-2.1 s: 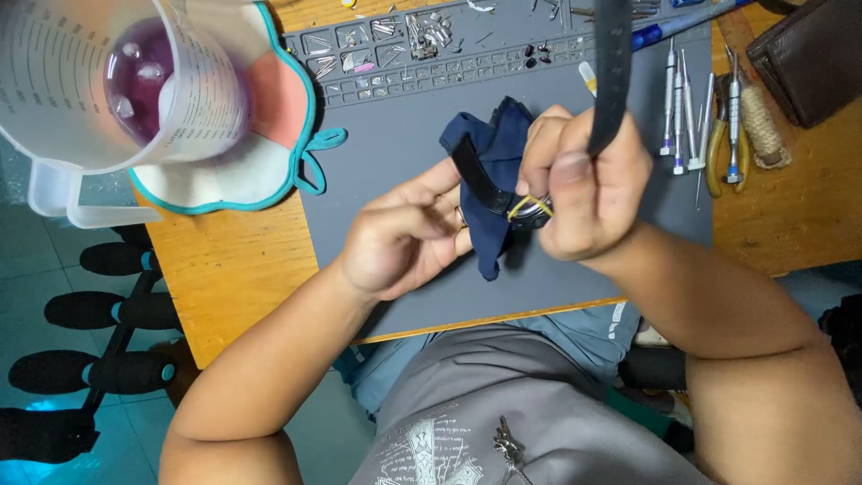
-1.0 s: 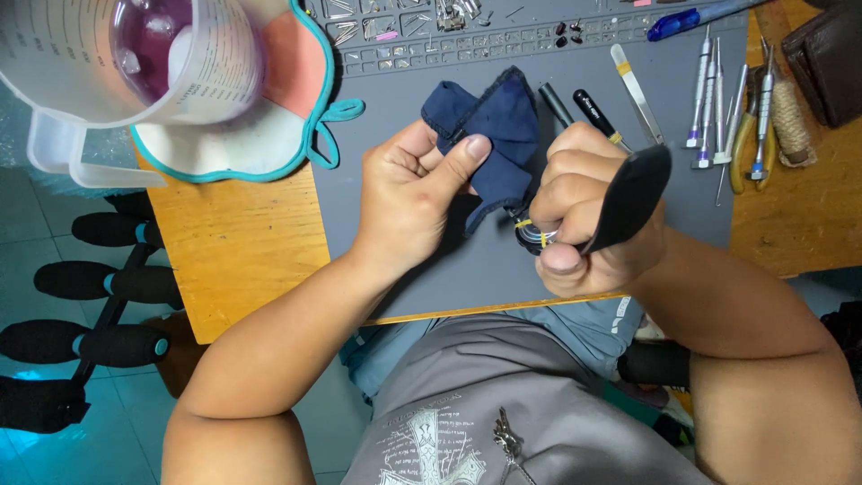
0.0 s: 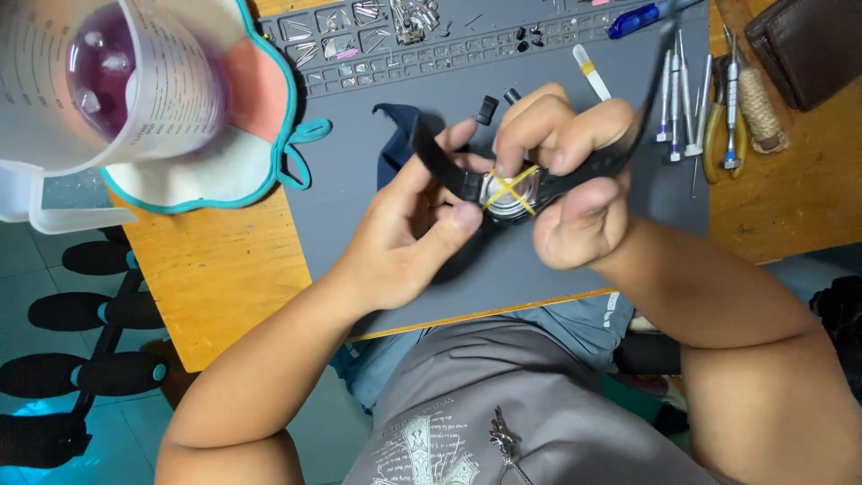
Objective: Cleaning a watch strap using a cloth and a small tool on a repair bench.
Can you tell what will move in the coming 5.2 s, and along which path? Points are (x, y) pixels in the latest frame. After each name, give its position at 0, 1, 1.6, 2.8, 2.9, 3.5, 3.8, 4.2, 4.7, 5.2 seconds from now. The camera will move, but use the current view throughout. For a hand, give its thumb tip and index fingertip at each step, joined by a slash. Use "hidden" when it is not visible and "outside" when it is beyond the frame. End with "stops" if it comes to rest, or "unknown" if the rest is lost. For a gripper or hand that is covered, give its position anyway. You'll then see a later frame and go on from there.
black wristwatch with yellow rubber band: (510, 194) (430, 228) (434, 219) (423, 206) stops
navy blue cleaning cloth: (399, 145) (399, 145) (399, 145) (408, 139) (410, 141) (379, 107) (426, 140) (458, 127) (463, 142) (475, 143)
small black strap keeper loop: (486, 109) (492, 116) (491, 147) (504, 112) (499, 114) (500, 127) (469, 177) (481, 172) (471, 192) (482, 194)
left hand: (471, 213)/(468, 127) (417, 161)/(434, 156) (423, 161)/(431, 164) (390, 138)/(398, 122) (381, 129)/(375, 132) (369, 130)/(326, 105) (435, 193)/(436, 170) (438, 202)/(433, 135) (443, 209)/(442, 127) (445, 217)/(451, 151)
right hand: (603, 190)/(560, 162) (487, 139)/(506, 87) (484, 177)/(513, 111) (494, 130)/(518, 89) (491, 129)/(512, 92) (484, 145)/(518, 115) (462, 202)/(500, 172) (465, 192)/(505, 166) (463, 204)/(492, 192) (463, 219)/(495, 174)

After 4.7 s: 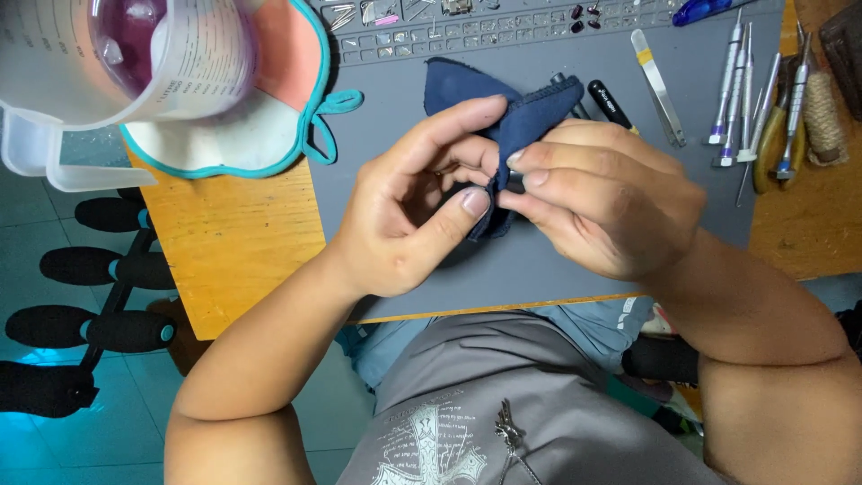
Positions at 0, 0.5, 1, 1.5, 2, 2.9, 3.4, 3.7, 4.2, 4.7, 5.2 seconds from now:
navy blue cleaning cloth: (509, 124) (523, 126) (529, 126) (525, 135) (512, 147) (518, 196) (506, 189) (523, 196) (509, 197) (527, 192) (549, 222)
small black strap keeper loop: (516, 181) (527, 184) (540, 179) (548, 191) (535, 176) hidden hidden hidden hidden hidden (557, 197)
left hand: (483, 196)/(490, 105) (484, 206)/(497, 134) (486, 224)/(502, 122) (485, 227)/(513, 154) (491, 204)/(509, 170) (492, 209)/(513, 189) (478, 193)/(512, 179) (482, 230)/(498, 218) (487, 224)/(498, 213) (498, 239)/(501, 233) (508, 220)/(519, 183)
right hand: (503, 193)/(539, 183) (502, 210)/(543, 163) (515, 197)/(557, 165) (524, 208)/(561, 180) (518, 199)/(533, 149) (531, 179)/(533, 168) (541, 159)/(517, 156) (519, 206)/(568, 181) (543, 172)/(531, 198) (592, 167)/(548, 167) (522, 219)/(542, 175)

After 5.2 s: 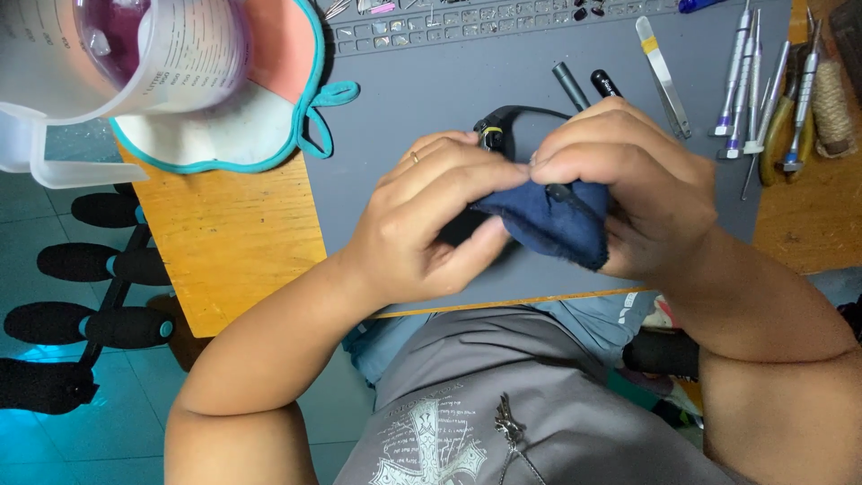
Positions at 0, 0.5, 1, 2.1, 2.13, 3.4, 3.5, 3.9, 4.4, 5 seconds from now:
navy blue cleaning cloth: (550, 218) (560, 227) (537, 230) (556, 189) (558, 192) (545, 175) (545, 175) (537, 196) (524, 204) (481, 228)
small black strap keeper loop: (558, 193) (581, 179) (549, 199) (484, 157) (483, 156) (506, 177) (505, 177) (502, 183) (509, 172) (493, 166)
left hand: (507, 216)/(519, 177) (472, 215)/(485, 197) (436, 181)/(488, 177) (485, 187)/(506, 138) (482, 186)/(506, 137) (513, 209)/(517, 146) (513, 209)/(515, 143) (510, 203)/(507, 147) (509, 193)/(509, 144) (496, 175)/(490, 138)
right hand: (521, 216)/(542, 170) (569, 193)/(579, 166) (519, 210)/(554, 186) (569, 202)/(563, 206) (568, 206)/(574, 205) (536, 185)/(568, 169) (529, 178)/(553, 175) (542, 199)/(558, 174) (525, 162)/(537, 150) (507, 152)/(510, 156)

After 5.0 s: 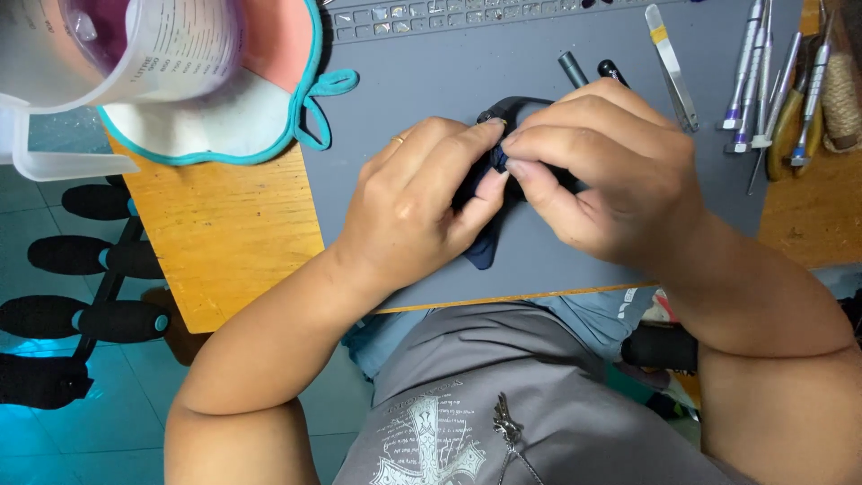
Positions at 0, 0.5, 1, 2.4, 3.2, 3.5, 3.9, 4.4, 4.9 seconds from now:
navy blue cleaning cloth: (485, 222) (475, 243) (473, 248) (510, 162) (555, 166) (554, 162) (575, 175) (745, 148) (441, 224)
small black strap keeper loop: (498, 158) hidden hidden (480, 163) (475, 200) (464, 184) (445, 154) (420, 113) (329, 94)
left hand: (502, 167)/(495, 127) (495, 163)/(488, 130) (496, 169)/(492, 135) (519, 172)/(522, 136) (509, 214)/(516, 223) (498, 180)/(494, 177) (530, 207)/(479, 202) (406, 121)/(443, 115) (328, 115)/(340, 44)
right hand: (513, 143)/(516, 147) (501, 150)/(500, 147) (511, 152)/(513, 155) (559, 129)/(552, 122) (656, 101)/(645, 94) (624, 146)/(596, 135) (718, 100)/(642, 117) outside/(850, 57) (492, 232)/(450, 206)

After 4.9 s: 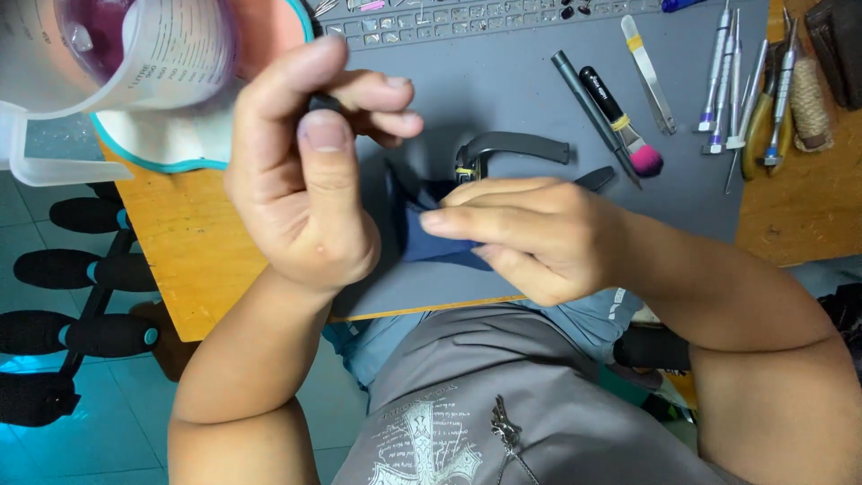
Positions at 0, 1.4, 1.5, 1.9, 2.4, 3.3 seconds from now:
black wristwatch with yellow rubber band: (469, 167) (469, 167) (469, 167) (503, 150) (468, 138) (480, 141)
navy blue cleaning cloth: (431, 226) (379, 185) stops
small black strap keeper loop: (323, 104) (571, 91) (600, 66) (609, 53) (546, 123) (525, 143)
left hand: (323, 122)/(333, 58) (508, 160)/(493, 64) (514, 148)/(519, 62) (515, 139)/(526, 117) (496, 147)/(503, 107) (494, 160)/(493, 111)
right hand: (480, 233)/(440, 208) (552, 114)/(545, 76) (577, 86)/(577, 45) (583, 74)/(594, 40) (536, 136)/(536, 100) (517, 149)/(508, 111)

